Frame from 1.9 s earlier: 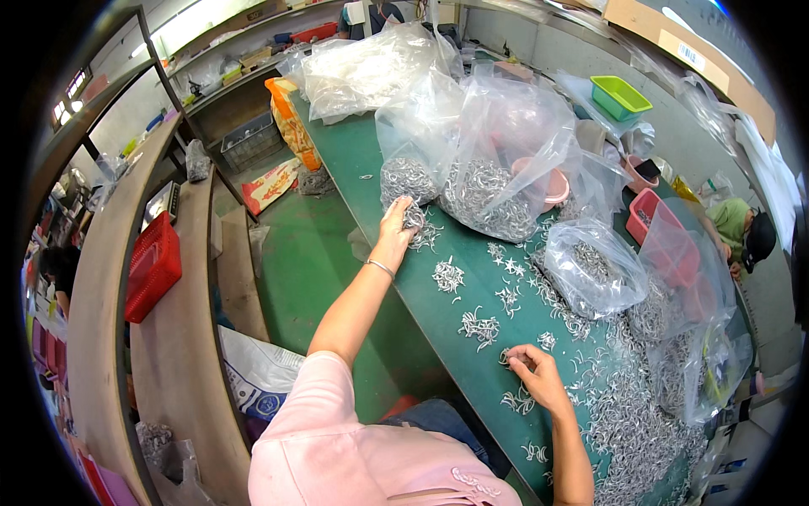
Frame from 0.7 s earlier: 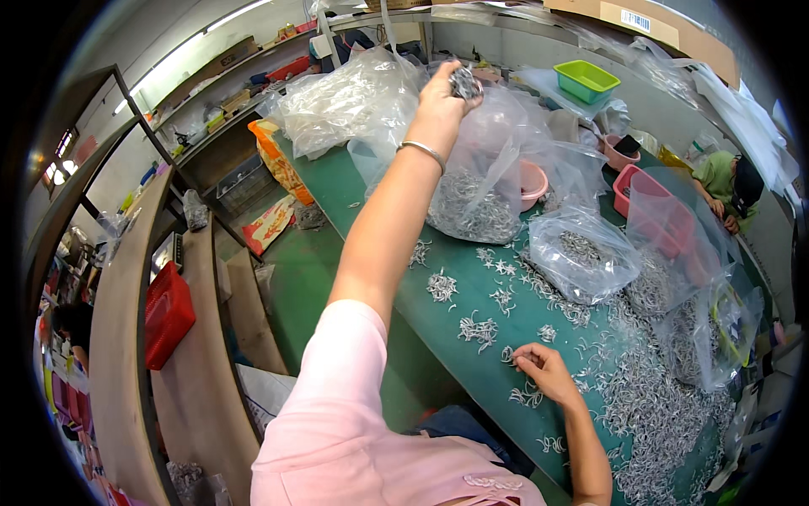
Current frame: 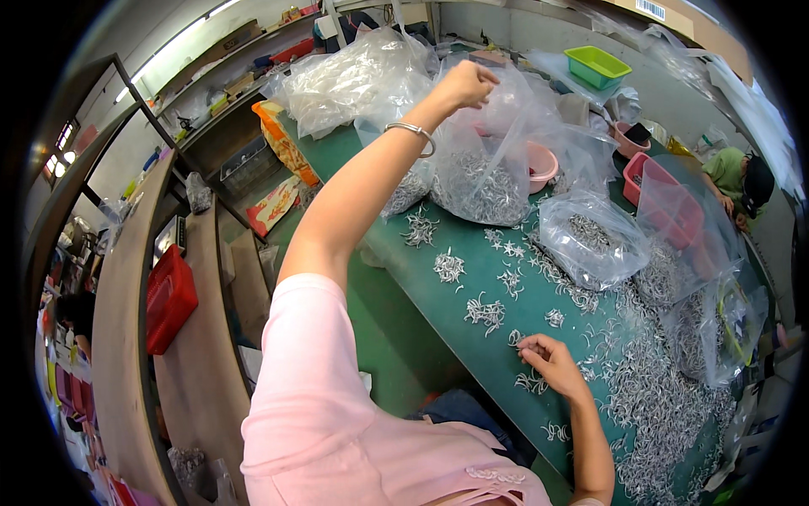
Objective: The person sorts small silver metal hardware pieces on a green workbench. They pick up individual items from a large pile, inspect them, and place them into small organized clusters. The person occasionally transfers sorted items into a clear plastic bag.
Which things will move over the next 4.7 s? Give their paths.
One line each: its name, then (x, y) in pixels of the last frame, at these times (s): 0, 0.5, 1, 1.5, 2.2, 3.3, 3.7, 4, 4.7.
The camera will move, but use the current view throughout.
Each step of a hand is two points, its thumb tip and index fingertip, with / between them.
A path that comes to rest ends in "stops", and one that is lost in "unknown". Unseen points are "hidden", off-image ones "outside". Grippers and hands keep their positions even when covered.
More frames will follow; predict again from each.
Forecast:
small bunch of silver metal pieces: (420, 228) (428, 230) (430, 237) (429, 234) (422, 221) (458, 62) hidden hidden hidden
left hand: (492, 84)/(499, 80) (435, 219)/(433, 208) (442, 247)/(434, 224) (438, 238)/(435, 228) (426, 223)/(425, 213) (458, 35)/(453, 38) (487, 69)/(491, 66) (403, 169)/(402, 161) (407, 231)/(405, 231)
right hand: (522, 353)/(519, 348) (539, 378)/(536, 372) (538, 378)/(535, 372) (533, 379)/(530, 372) (532, 379)/(528, 373) (520, 385)/(516, 378) (522, 390)/(519, 381) (519, 395)/(515, 387) (517, 394)/(514, 386)

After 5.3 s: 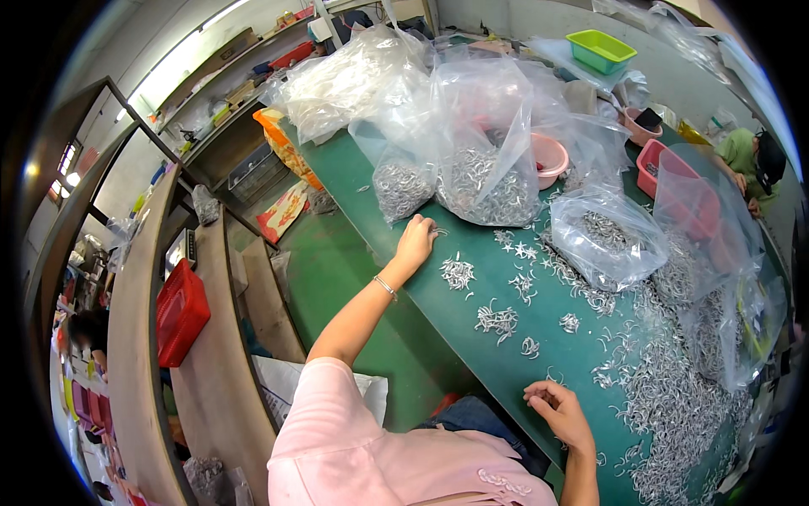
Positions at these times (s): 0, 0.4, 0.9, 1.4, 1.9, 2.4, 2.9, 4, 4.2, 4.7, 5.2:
few curved silver metal pieces: (429, 229) (425, 225) (382, 153) hidden hidden hidden hidden hidden hidden hidden hidden
few curved silver metal pieces: (441, 231) (441, 231) (441, 231) (441, 231) (431, 226) (426, 228) (406, 110) hidden hidden hidden hidden
cluster of curved silver metal pieces: (543, 390) (543, 390) (543, 390) (543, 390) (543, 390) (543, 390) (543, 390) (543, 390) (543, 390) (543, 390) (493, 410)
left hand: (436, 235)/(433, 224) (427, 228)/(429, 224) (394, 150)/(394, 146) (439, 66)/(431, 54) (437, 234)/(435, 205) (427, 233)/(425, 225) (411, 111)/(411, 107) (462, 245)/(475, 236) (481, 260)/(494, 250) (495, 437)/(505, 437) (496, 388)/(515, 413)
right hand: (529, 401)/(526, 392) (531, 399)/(527, 390) (531, 400)/(527, 392) (532, 402)/(529, 393) (529, 402)/(525, 393) (526, 401)/(522, 392) (527, 402)/(522, 393) (584, 417)/(583, 408) (585, 421)/(585, 412) (546, 421)/(568, 394) (495, 421)/(505, 395)

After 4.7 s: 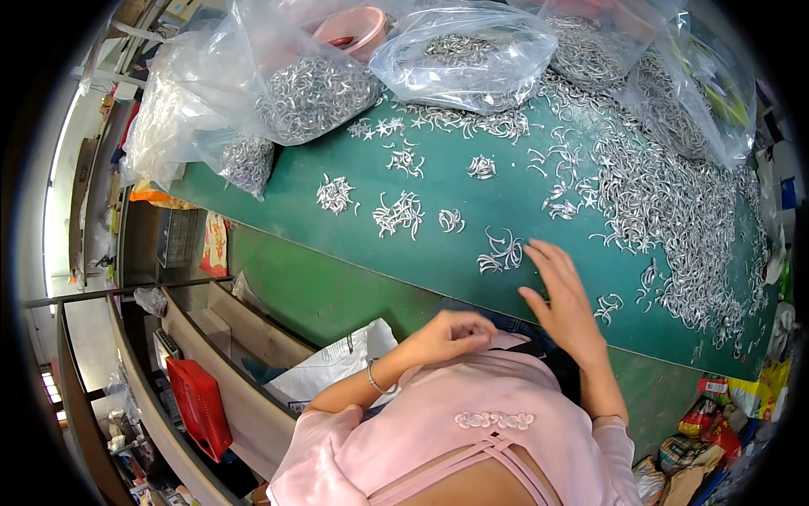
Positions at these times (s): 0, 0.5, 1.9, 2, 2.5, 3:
cluster of curved silver metal pieces: (501, 253) (462, 305) (549, 335) (552, 335) (502, 321) (415, 301)
small cluster of curved silver metal pieces: (608, 307) (608, 307) (580, 332) (562, 338) hidden hidden
left hand: (481, 334)/(493, 327) (457, 278)/(492, 294) (557, 307)/(577, 323) (561, 307)/(582, 322) (513, 298)/(518, 314) (415, 278)/(420, 286)
right hand: (522, 291)/(529, 250) (472, 317)/(462, 285) (580, 333)/(585, 311) (565, 349)/(570, 330) (582, 338)/(577, 333) (539, 304)/(530, 296)

